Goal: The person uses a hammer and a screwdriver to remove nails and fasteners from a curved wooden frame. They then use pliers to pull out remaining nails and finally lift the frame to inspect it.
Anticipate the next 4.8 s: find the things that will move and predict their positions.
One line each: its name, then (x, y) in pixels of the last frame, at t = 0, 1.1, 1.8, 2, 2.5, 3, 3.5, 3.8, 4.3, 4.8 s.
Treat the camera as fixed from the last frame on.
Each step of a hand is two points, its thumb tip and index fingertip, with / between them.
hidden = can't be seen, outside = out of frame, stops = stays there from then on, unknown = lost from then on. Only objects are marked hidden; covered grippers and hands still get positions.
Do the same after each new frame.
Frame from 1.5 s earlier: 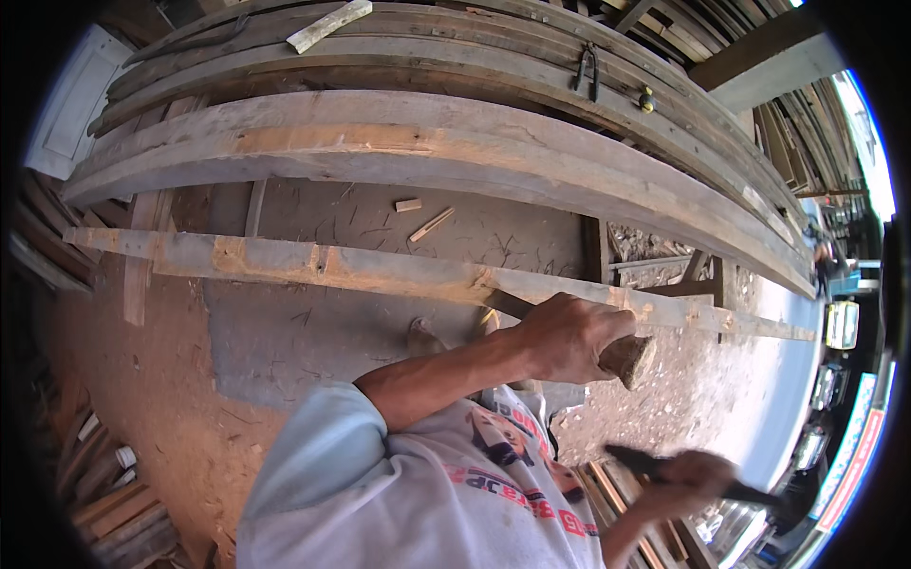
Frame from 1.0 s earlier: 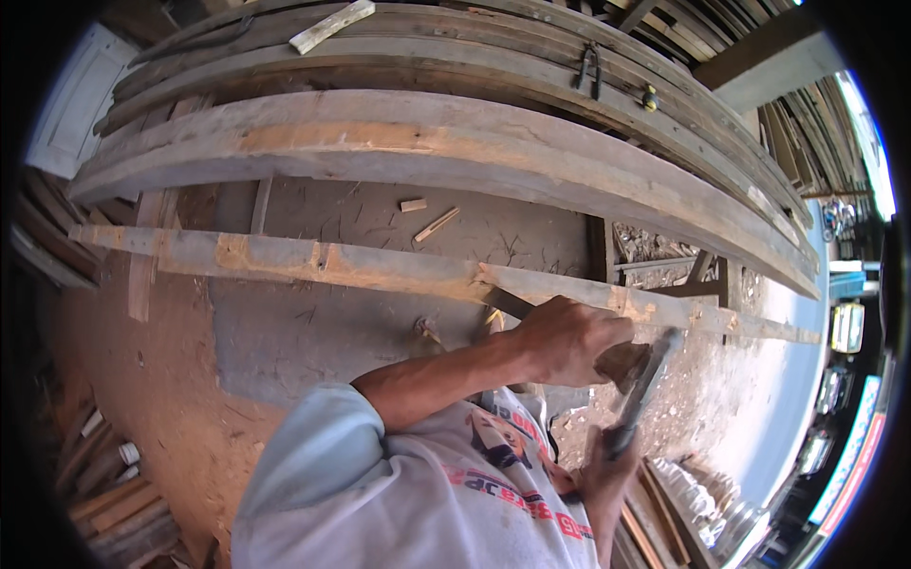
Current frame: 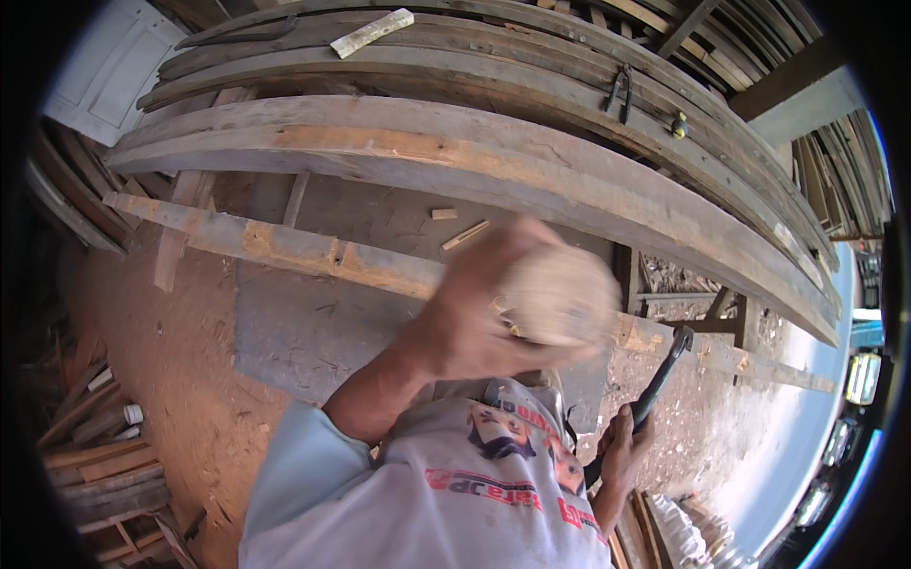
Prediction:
claw hammer with dark handle: (651, 394) (624, 294) (861, 208) (518, 303) (510, 313) (503, 338) (562, 278) (603, 288) (602, 290) (611, 292)
wooden-handled chisel: (548, 302) (396, 346) (430, 302) (435, 293) (412, 311) (396, 324) (385, 333) (396, 344) (351, 287) (413, 231)
left hand: (578, 360)/(574, 266) (384, 315)/(361, 317) (454, 262)/(445, 279) (455, 260)/(432, 268) (458, 265)/(436, 267) (449, 270)/(426, 273) (336, 345)/(346, 332) (348, 370)/(362, 354) (319, 269)/(330, 247) (427, 195)/(423, 199)
right hand: (626, 406)/(623, 413) (618, 322)/(625, 323) (820, 233)/(769, 178) (591, 300)/(594, 261) (592, 311)/(617, 268) (573, 340)/(586, 309) (580, 309)/(582, 284) (602, 317)/(610, 307) stops

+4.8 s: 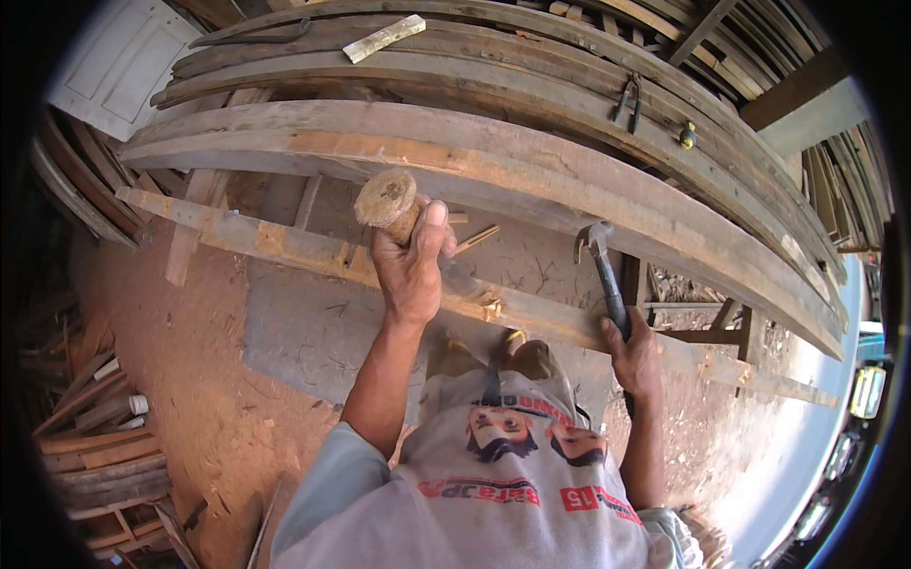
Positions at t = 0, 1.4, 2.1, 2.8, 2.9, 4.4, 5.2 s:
claw hammer with dark handle: (613, 302) (495, 285) (464, 276) (841, 189) (786, 173) (603, 289) (588, 288)
wooden-handled chisel: (420, 239) (432, 226) (418, 263) (438, 252) (441, 253) (394, 263) (550, 370)
left hand: (434, 205)/(431, 209) (466, 229)/(453, 232) (463, 246)/(453, 255) (479, 246)/(469, 245) (481, 246)/(470, 245) (386, 207)/(366, 207) (589, 367)/(584, 330)
right hand: (605, 320)/(619, 320) (545, 318)/(567, 290) (517, 321)/(545, 284) unknown

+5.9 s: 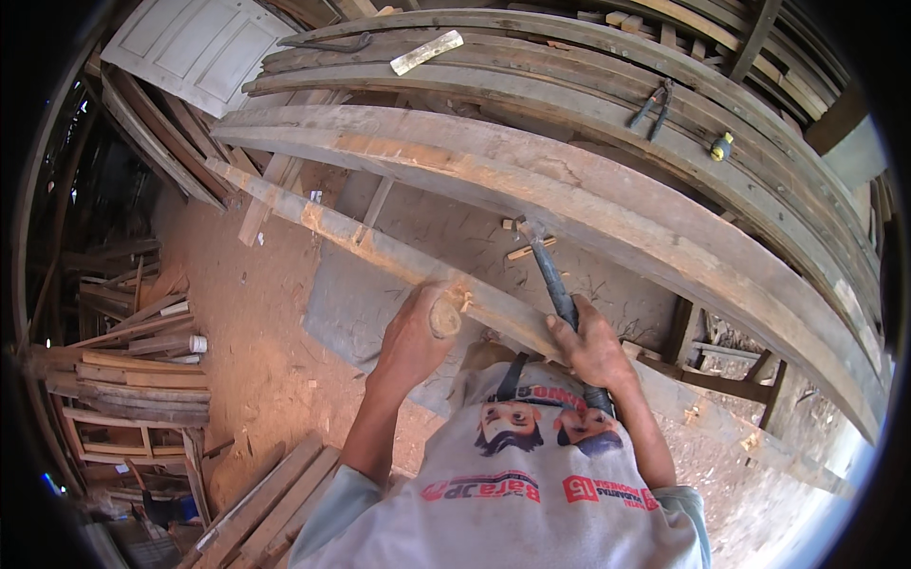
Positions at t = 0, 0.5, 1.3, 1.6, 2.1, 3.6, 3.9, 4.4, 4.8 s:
claw hammer with dark handle: (561, 299) (559, 299) (573, 302) (567, 354) (607, 379) (558, 522) (553, 513) (545, 473) (550, 458)
wooden-handled chisel: (431, 327) (423, 348) (504, 338) (507, 383) (496, 354) (504, 364) (492, 360) (499, 350) (515, 343)
left hand: (453, 337)/(449, 289) (452, 350)/(458, 306) (540, 413)/(583, 342) (509, 465)/(546, 442) (504, 426)/(533, 401) (526, 418)/(529, 408) (513, 417)/(514, 402) (525, 401)/(528, 385) (551, 392)/(558, 372)
right hand: (552, 319)/(571, 312) (552, 317)/(567, 317) (558, 321)/(583, 308) (548, 370)/(572, 371) (561, 403)/(598, 398) (549, 500)/(541, 498) (539, 488)/(537, 490) (516, 459)/(525, 467) (526, 455)/(526, 461)

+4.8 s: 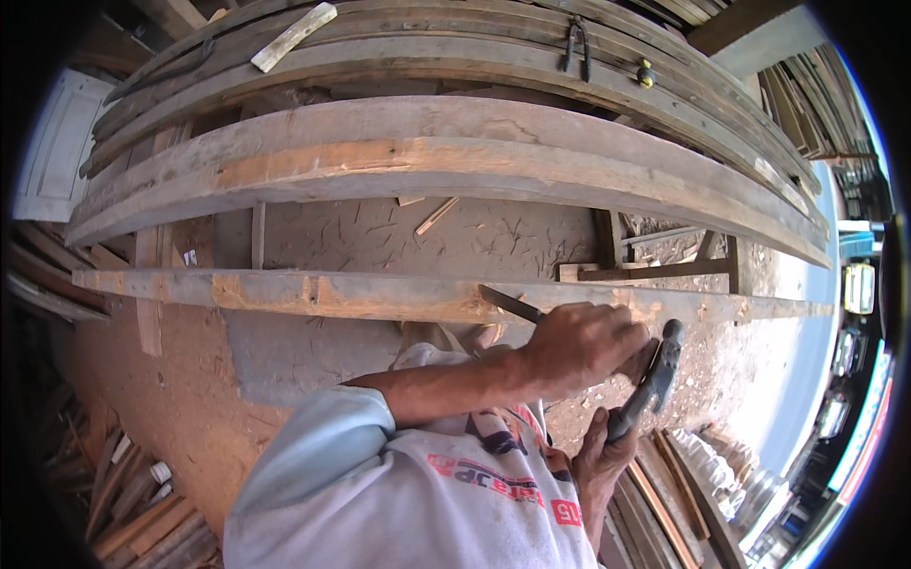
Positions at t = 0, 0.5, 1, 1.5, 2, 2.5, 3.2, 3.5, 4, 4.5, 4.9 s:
claw hammer with dark handle: (635, 405) (629, 392) (625, 390) (634, 392) (644, 381) (716, 434) (728, 445) (784, 438) (660, 401) (653, 417) (674, 438)
wooden-handled chisel: (569, 330) (566, 320) (562, 312) (573, 354) (561, 356) (565, 336) (577, 313) (579, 314) (574, 327) (553, 362) (553, 359)
left hand: (627, 355)/(632, 336) (624, 334)/(633, 317) (614, 328)/(626, 309) (627, 397)/(638, 347) (607, 395)/(632, 368) (618, 369)/(611, 332) (634, 338)/(624, 296) (634, 339)/(625, 293) (619, 339)/(627, 317) (595, 413)/(616, 386) (596, 405)/(623, 373)
right hand: (618, 416)/(613, 420) (599, 397)/(601, 405) (600, 392)/(601, 403) (620, 390)/(612, 399) (622, 393)/(615, 398) (702, 429)/(698, 424) (713, 413)/(726, 417) (772, 423)/(757, 434) (633, 402)/(633, 412) (635, 415)/(630, 422) (659, 431)/(653, 433)

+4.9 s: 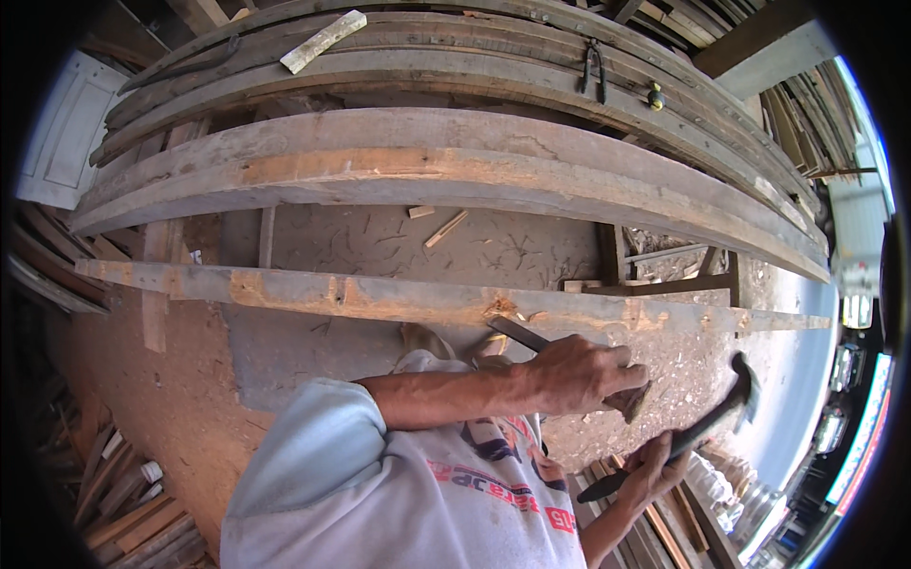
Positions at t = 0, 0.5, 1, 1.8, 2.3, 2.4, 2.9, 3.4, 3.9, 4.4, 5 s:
claw hammer with dark handle: (683, 440) (683, 483) (634, 428) (611, 395) (611, 382) (613, 379) (626, 372) (626, 354) (635, 323) (637, 336) (601, 320)
wooden-handled chisel: (572, 363) (569, 359) (540, 369) (483, 292) (490, 380) (467, 346) (467, 352) (508, 351) (472, 67) (462, 53) (462, 53)
left hand: (611, 407)/(638, 376) (596, 404)/(618, 370) (569, 401)/(581, 397) (511, 302)/(504, 259) (506, 390)/(503, 345) (487, 349)/(483, 316) (484, 358)/(489, 303) (523, 372)/(501, 328) (465, 105)/(500, 106) (481, 72)/(511, 54) (634, 111)/(640, 95)
right hand: (669, 433)/(662, 436) (657, 467)/(648, 471) (609, 429)/(606, 438) (591, 407)/(594, 417) (595, 393)/(599, 404) (598, 391)/(601, 402) (613, 382)/(616, 390) (616, 367)/(621, 371) (624, 334)/(628, 338) (621, 340)/(623, 349) (588, 333)/(600, 331)

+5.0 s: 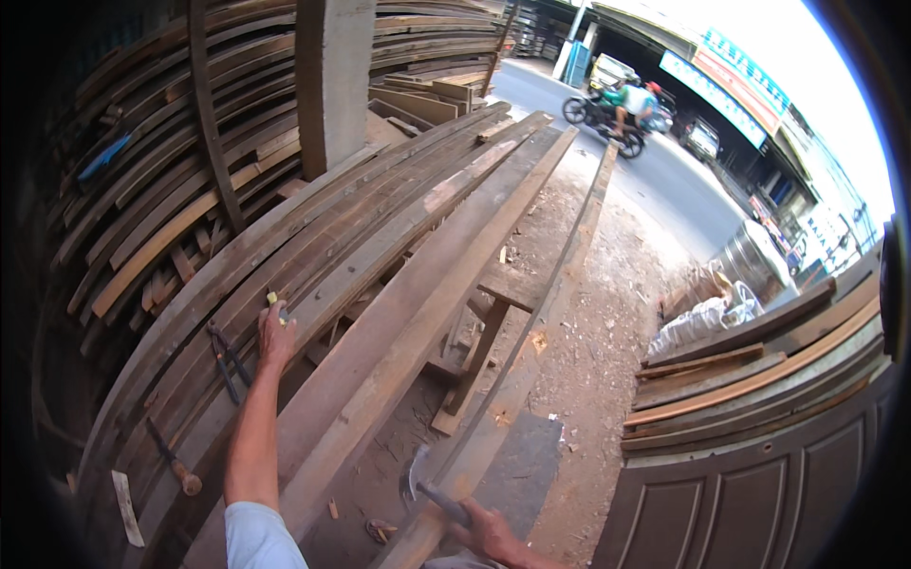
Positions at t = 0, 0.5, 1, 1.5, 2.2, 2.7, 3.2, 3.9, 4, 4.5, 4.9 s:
claw hammer with dark handle: (444, 502) (446, 508) (477, 527) (495, 567) (505, 567) outside outside outside outside outside outside
yellow and black screwdriver: (279, 309) (255, 414) outside outside outside outside outside outside outside outside outside
left hand: (292, 323)/(283, 303) (258, 419)/(241, 400) outside outside outside outside outside outside outside outside outside
right hand: (446, 524)/(454, 505) (449, 528)/(455, 512) (458, 532)/(466, 532) (477, 567)/outside (487, 567)/outside outside outside outside outside outside outside

